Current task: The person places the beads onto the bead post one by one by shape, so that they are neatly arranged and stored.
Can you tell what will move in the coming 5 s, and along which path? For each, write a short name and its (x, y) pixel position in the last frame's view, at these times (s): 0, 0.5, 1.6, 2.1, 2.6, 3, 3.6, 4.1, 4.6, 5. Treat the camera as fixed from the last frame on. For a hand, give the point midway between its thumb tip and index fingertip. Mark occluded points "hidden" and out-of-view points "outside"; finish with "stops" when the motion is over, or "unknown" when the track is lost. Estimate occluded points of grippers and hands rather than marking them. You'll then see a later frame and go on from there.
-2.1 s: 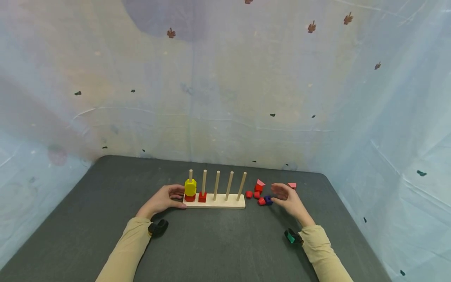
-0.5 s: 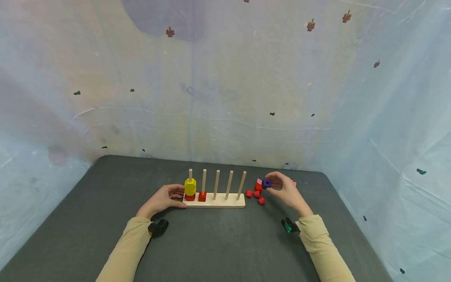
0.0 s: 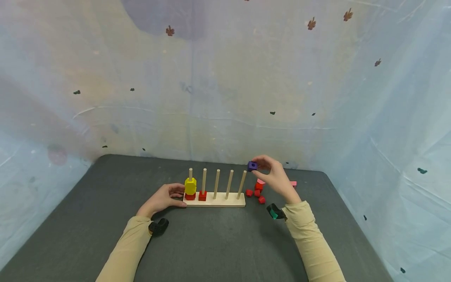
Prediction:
purple square bead: (252, 166) (230, 158) (204, 168) (204, 170) (203, 179) (203, 186) (202, 190) stops
right hand: (249, 167) (227, 160) (201, 169) (202, 170) (202, 178) (201, 185) (201, 189) (201, 192) (206, 192) (215, 195)

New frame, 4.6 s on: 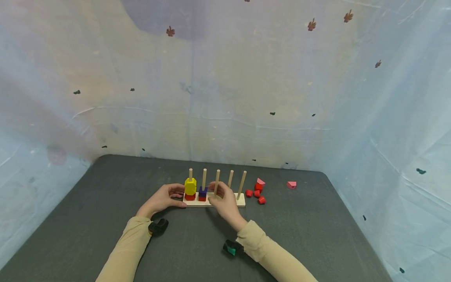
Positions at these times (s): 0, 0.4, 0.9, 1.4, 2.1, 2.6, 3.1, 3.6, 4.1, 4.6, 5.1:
red square bead: (259, 187) (259, 187) (259, 187) (259, 187) (258, 187) (259, 189) (261, 191) (260, 181) (247, 161) (219, 160) (206, 165)
right hand: (206, 192) (215, 195) (239, 195) (258, 188) (256, 187) (256, 191) (258, 191) (258, 182) (244, 163) (216, 162) (203, 168)

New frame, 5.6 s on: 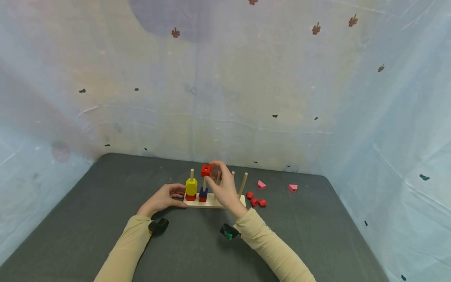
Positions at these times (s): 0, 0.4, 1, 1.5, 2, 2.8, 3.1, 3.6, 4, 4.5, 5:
red square bead: (206, 170) (205, 177) (204, 185) stops
red round bead: (262, 203) (262, 203) (262, 203) (262, 203) (262, 203) (262, 203) (262, 203) (262, 203) (262, 203) (263, 202) (264, 193)
right hand: (204, 171) (204, 178) (203, 186) (203, 188) (207, 190) (229, 202) (243, 200) (257, 199) (260, 201) (258, 203) (259, 194)

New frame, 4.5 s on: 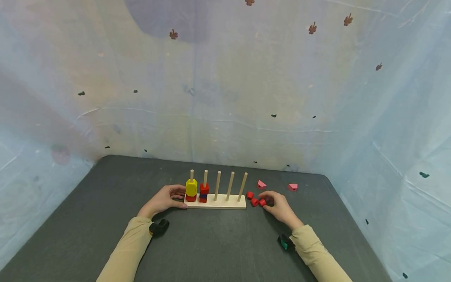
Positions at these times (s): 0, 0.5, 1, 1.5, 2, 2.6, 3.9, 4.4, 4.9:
red round bead: (263, 202) (263, 193) (255, 178) (254, 159) (233, 156) (219, 166) (219, 178) (217, 191) (216, 198)
right hand: (258, 203) (259, 194) (253, 178) (251, 159) (230, 155) (215, 166) (215, 177) (213, 191) (213, 199)

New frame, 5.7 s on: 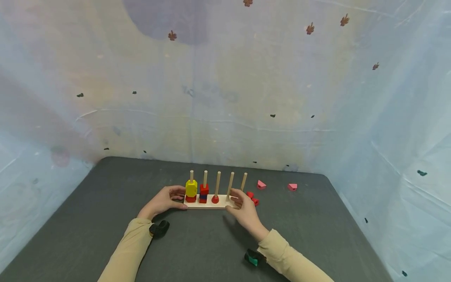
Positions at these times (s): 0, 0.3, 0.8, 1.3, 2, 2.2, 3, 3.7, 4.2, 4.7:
red round bead: (255, 201) (255, 201) (255, 201) (254, 201) (257, 198) (259, 194) (253, 171) (222, 169) (220, 171) (218, 173)
right hand: (225, 199) (241, 201) (252, 199) (250, 201) (252, 199) (254, 195) (249, 173) (218, 170) (216, 173) (214, 174)

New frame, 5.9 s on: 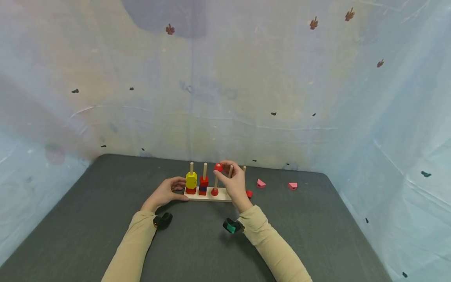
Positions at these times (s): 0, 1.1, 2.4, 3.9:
red round bead: (218, 168) (215, 188) stops
right hand: (214, 168) (211, 187) (240, 198) (245, 197)

